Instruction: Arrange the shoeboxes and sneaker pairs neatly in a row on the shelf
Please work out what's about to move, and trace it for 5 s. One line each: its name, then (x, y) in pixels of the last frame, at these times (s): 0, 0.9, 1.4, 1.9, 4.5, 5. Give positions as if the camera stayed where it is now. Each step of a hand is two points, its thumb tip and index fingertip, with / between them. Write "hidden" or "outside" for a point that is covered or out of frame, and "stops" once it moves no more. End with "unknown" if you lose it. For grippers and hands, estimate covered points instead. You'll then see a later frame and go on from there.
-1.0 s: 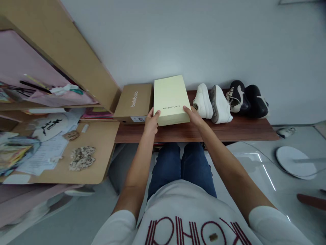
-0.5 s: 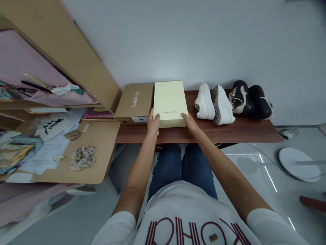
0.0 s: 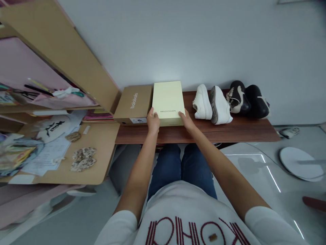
white sneaker: (202, 103) (203, 103) (202, 102) hidden (191, 102) (191, 102)
white sneaker: (221, 106) (220, 107) (220, 106) (217, 101) (207, 102) (207, 102)
left hand: (156, 113)/(153, 107) (202, 117)/(196, 107) (205, 118)/(201, 113) unknown

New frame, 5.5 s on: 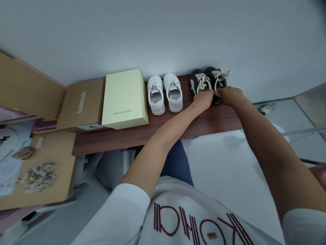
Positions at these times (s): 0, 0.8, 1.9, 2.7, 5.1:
pale yellow shoebox: (124, 98) (124, 98) (124, 98) (124, 98) (112, 106)
white sneaker: (156, 95) (156, 95) (156, 95) (168, 90) (161, 95)
white sneaker: (173, 93) (173, 93) (173, 93) (186, 92) (184, 97)
black sneaker with cream stripe: hidden (214, 83) (213, 93) stops
left hand: (209, 98)/(212, 97) (206, 97)/(210, 88) (157, 170)/(161, 165) (159, 100)/(163, 105) (117, 145)/(100, 125)

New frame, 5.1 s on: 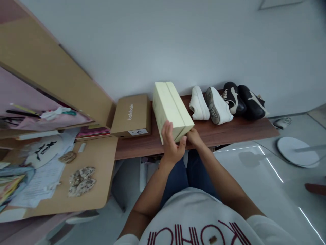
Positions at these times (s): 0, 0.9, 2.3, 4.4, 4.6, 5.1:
left hand: (180, 141)/(166, 124) (168, 131)/(163, 127) (111, 127)/(112, 123) (119, 131)/(122, 129) (122, 138)/(122, 137) (162, 166)/(164, 162)

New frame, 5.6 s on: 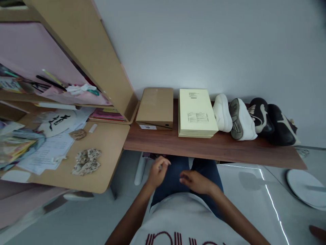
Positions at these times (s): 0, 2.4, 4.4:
left hand: (166, 162)/(169, 166) (139, 106)/(144, 105) (135, 111)/(133, 109)
right hand: (180, 181)/(179, 182) (151, 106)/(159, 99) (162, 117)/(163, 113)

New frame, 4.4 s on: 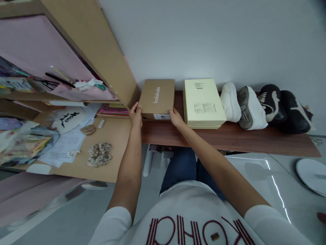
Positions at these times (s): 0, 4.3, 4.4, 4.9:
pale yellow shoebox: (204, 103) (190, 101) (191, 102) (188, 101)
left hand: (141, 105)/(139, 103) (181, 113)/(176, 107) (182, 112)/(176, 106) (226, 115)/(225, 104)

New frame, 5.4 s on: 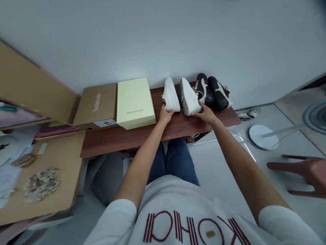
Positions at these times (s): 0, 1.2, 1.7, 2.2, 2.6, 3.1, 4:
white sneaker: (171, 96) (161, 98) (160, 95) (161, 99) stops
white sneaker: (190, 98) (177, 96) stops
black sneaker with cream stripe: (204, 90) (204, 90) (204, 90) (203, 89) (202, 89) (199, 90) (197, 88)
black sneaker with cream stripe: (219, 93) (219, 93) (219, 93) (218, 93) (220, 92) (213, 89) (210, 88)
left hand: (175, 112)/(167, 104) (167, 111)/(168, 104) (174, 103)/(173, 96) (203, 106)/(200, 99) (204, 104)/(202, 102) (205, 105)/(207, 102) (205, 102)/(206, 99)
right hand: (191, 113)/(196, 107) (179, 110)/(177, 104) (185, 103)/(183, 99) (218, 101)/(221, 95) (215, 109)/(221, 105) (212, 109)/(214, 102) (209, 104)/(210, 98)

